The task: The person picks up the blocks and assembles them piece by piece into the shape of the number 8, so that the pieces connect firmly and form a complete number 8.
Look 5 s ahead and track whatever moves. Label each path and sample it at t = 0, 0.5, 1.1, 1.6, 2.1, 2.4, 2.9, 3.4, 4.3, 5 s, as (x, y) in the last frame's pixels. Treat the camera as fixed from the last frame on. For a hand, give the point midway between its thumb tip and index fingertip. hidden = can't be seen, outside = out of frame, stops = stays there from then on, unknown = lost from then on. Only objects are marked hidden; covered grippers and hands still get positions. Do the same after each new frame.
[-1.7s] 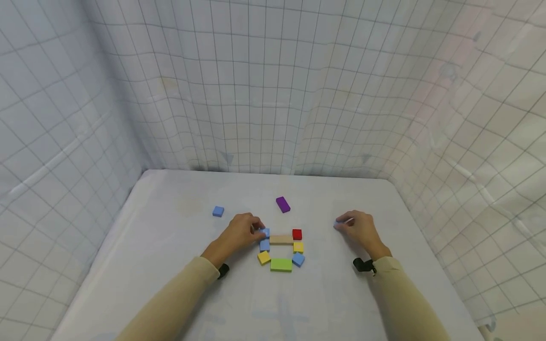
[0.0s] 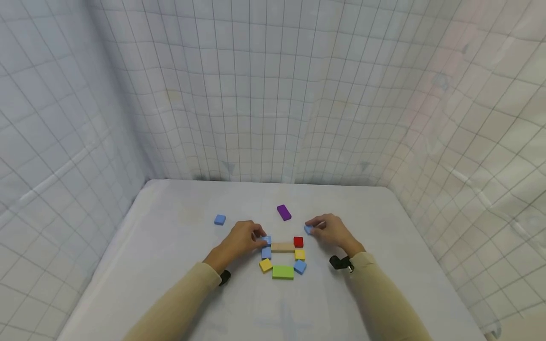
small blue square block: (309, 229) (304, 230) (298, 231) stops
small blue square block: (220, 220) (220, 220) (220, 220) (220, 220) (220, 220) (220, 220) (220, 220) (222, 220) (224, 219) (234, 219)
left hand: (258, 241) (258, 242) (258, 242) (258, 241) (258, 241) (258, 241) (255, 236) (222, 212) (215, 217) (225, 216)
right hand: (300, 229) (294, 228) (290, 230) stops

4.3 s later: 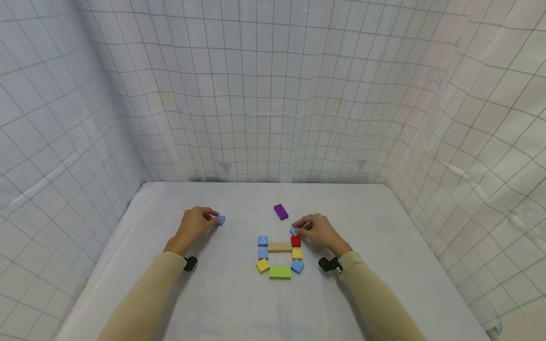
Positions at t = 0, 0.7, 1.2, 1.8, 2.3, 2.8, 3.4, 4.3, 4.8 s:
small blue square block: (220, 220) (231, 220) (240, 222) (253, 224) (261, 226) (264, 228) stops
left hand: (210, 218) (221, 217) (230, 219) (243, 222) (251, 224) (254, 226) stops

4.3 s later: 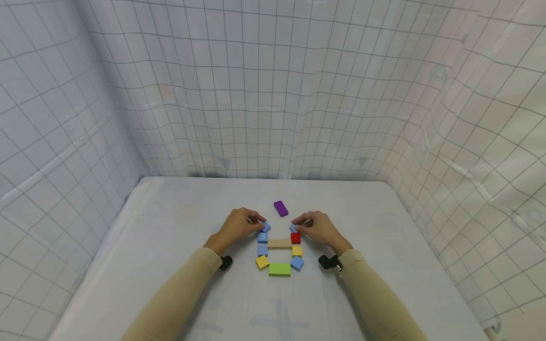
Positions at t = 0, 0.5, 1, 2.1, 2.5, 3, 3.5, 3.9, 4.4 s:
purple rectangular block: (281, 208) (281, 208) (281, 208) (281, 208) (281, 208) (281, 207) (280, 209) (279, 217) (278, 220)
right hand: (286, 227) (286, 227) (286, 227) (284, 226) (283, 219) (272, 211) (272, 215) (272, 217) (272, 219)

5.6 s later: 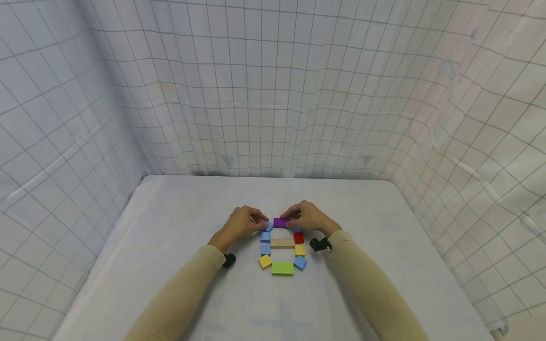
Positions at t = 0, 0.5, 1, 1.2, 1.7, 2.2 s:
right hand: (275, 222) (275, 222) (285, 220) stops

